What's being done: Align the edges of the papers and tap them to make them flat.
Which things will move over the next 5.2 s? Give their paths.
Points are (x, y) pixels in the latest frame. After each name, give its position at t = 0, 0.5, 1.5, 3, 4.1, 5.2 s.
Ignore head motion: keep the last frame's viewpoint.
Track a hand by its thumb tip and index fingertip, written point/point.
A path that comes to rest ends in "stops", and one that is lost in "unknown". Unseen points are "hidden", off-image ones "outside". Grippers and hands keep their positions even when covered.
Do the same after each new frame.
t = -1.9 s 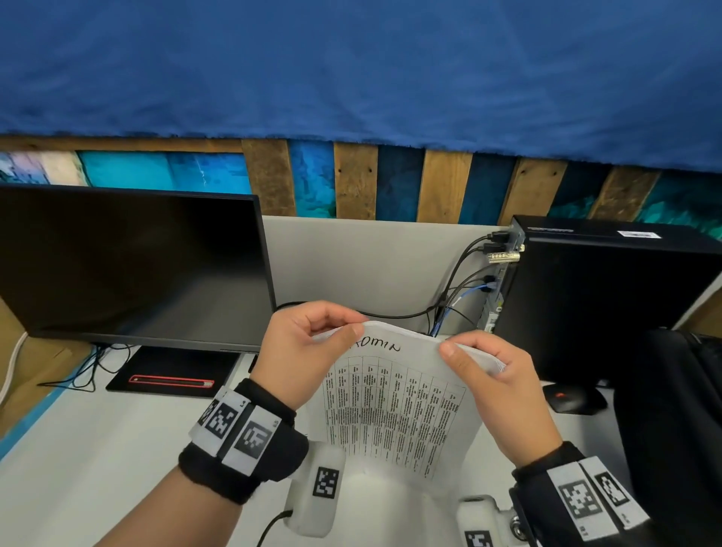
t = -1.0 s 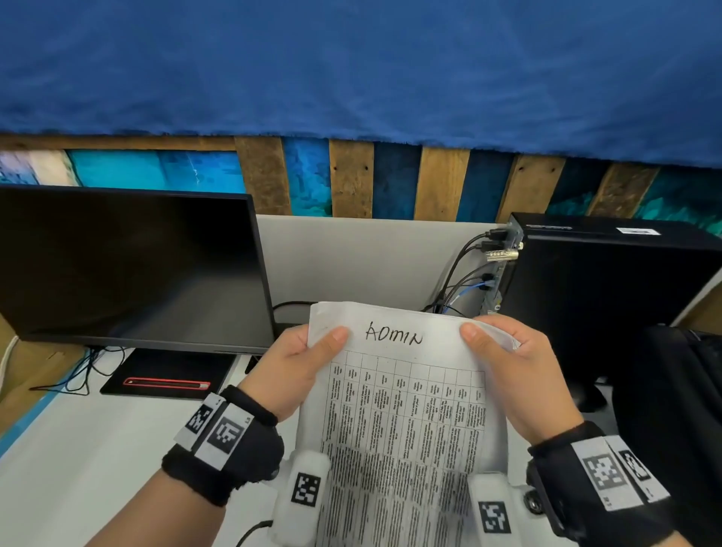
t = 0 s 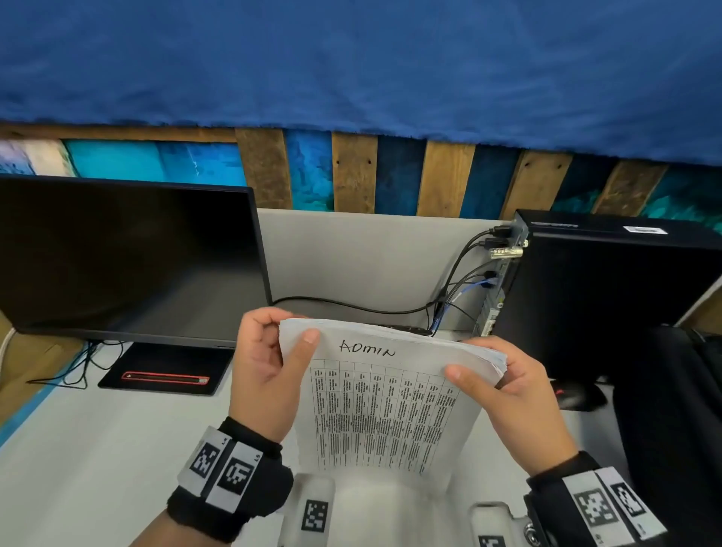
left hand: (316, 329)/(293, 321) (299, 342)/(281, 333) (300, 349)/(293, 352) (297, 321)/(307, 315) (305, 352)/(295, 334) (298, 349)/(291, 339)

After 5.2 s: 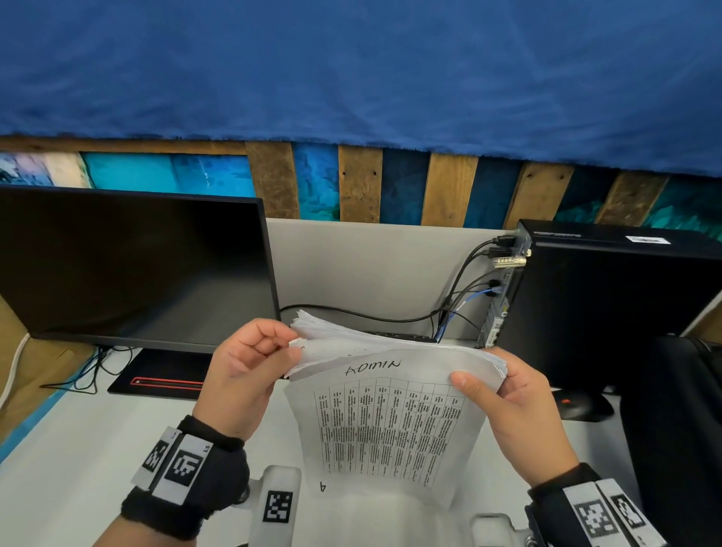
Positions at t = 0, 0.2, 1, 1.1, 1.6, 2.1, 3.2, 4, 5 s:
stack of printed papers marked ADMIN: (387, 420) (387, 420) (385, 417) (385, 418) (394, 428) (402, 422) (405, 415) (410, 431) (403, 411)
left hand: (305, 355)/(298, 345) (301, 352)/(299, 346) (289, 424)/(292, 333) (318, 451)/(301, 340) (342, 337)/(310, 349) (357, 363)/(364, 347) (364, 327)/(370, 325) (345, 314)/(351, 315) (352, 331)/(367, 320)
right hand: (459, 378)/(453, 364) (458, 378)/(454, 363) (455, 375)/(453, 363) (454, 374)/(451, 362) (467, 367)/(470, 367) (462, 375)/(458, 371) (465, 339)/(463, 357) (473, 325)/(465, 329) (468, 334)/(454, 358)

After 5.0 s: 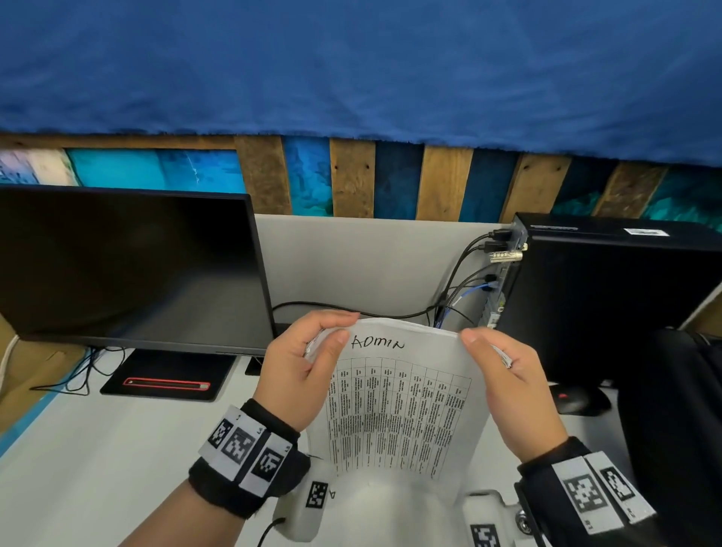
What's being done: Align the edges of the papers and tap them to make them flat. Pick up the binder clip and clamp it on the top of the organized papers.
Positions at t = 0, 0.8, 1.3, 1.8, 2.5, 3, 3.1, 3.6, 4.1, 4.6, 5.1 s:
stack of printed papers marked ADMIN: (395, 413) (395, 404) (397, 397) (399, 401) (398, 431) (389, 446) (389, 449) (378, 451) (386, 452) (383, 453) (378, 455)
black binder clip: hidden (515, 386) (515, 386) (497, 418) (486, 486) (493, 477) (498, 457) (497, 310) (390, 322) (406, 348) (397, 345)
left hand: (343, 330)/(358, 319) (351, 333)/(358, 325) (348, 323)/(356, 315) (351, 324)/(357, 316) (353, 333)/(361, 321) (344, 344)/(352, 331) (344, 345)/(351, 333) (341, 345)/(350, 333) (357, 344)/(366, 339) (349, 345)/(359, 335) (339, 346)/(346, 338)
right hand: (462, 332)/(447, 357) (508, 297)/(468, 323) (527, 394)/(527, 373) (504, 414)/(509, 423) (475, 463)/(491, 473) (484, 463)/(511, 456) (487, 446)/(513, 435) (502, 306)/(533, 279) (384, 316)/(412, 283) (391, 342)/(413, 303) (382, 286)/(396, 284)

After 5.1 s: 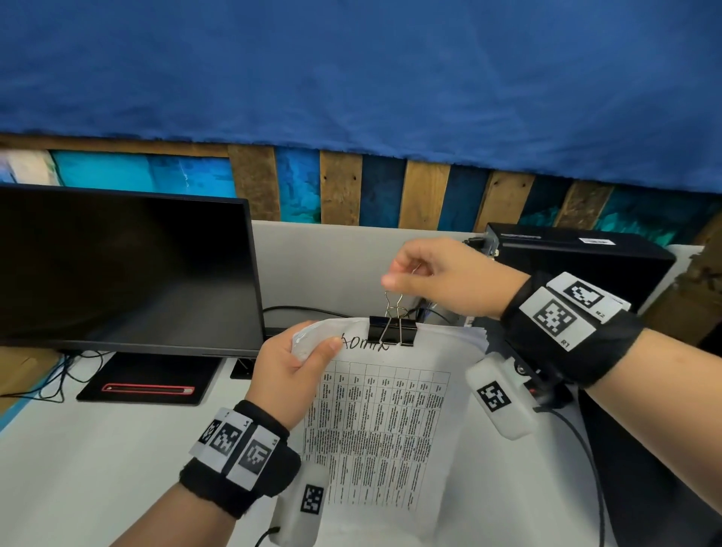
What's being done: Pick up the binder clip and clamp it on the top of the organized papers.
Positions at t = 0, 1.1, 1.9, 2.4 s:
stack of printed papers marked ADMIN: (373, 432) (354, 455) (352, 490) (352, 490)
black binder clip: (393, 330) (373, 348) (357, 393) (357, 393)
left hand: (336, 337)/(342, 330) (320, 348)/(324, 341) (297, 440)/(277, 428) (302, 457)/(289, 438)
right hand: (377, 281)/(388, 281) (420, 357)/(429, 365) (419, 459)/(419, 468) (416, 458)/(409, 458)

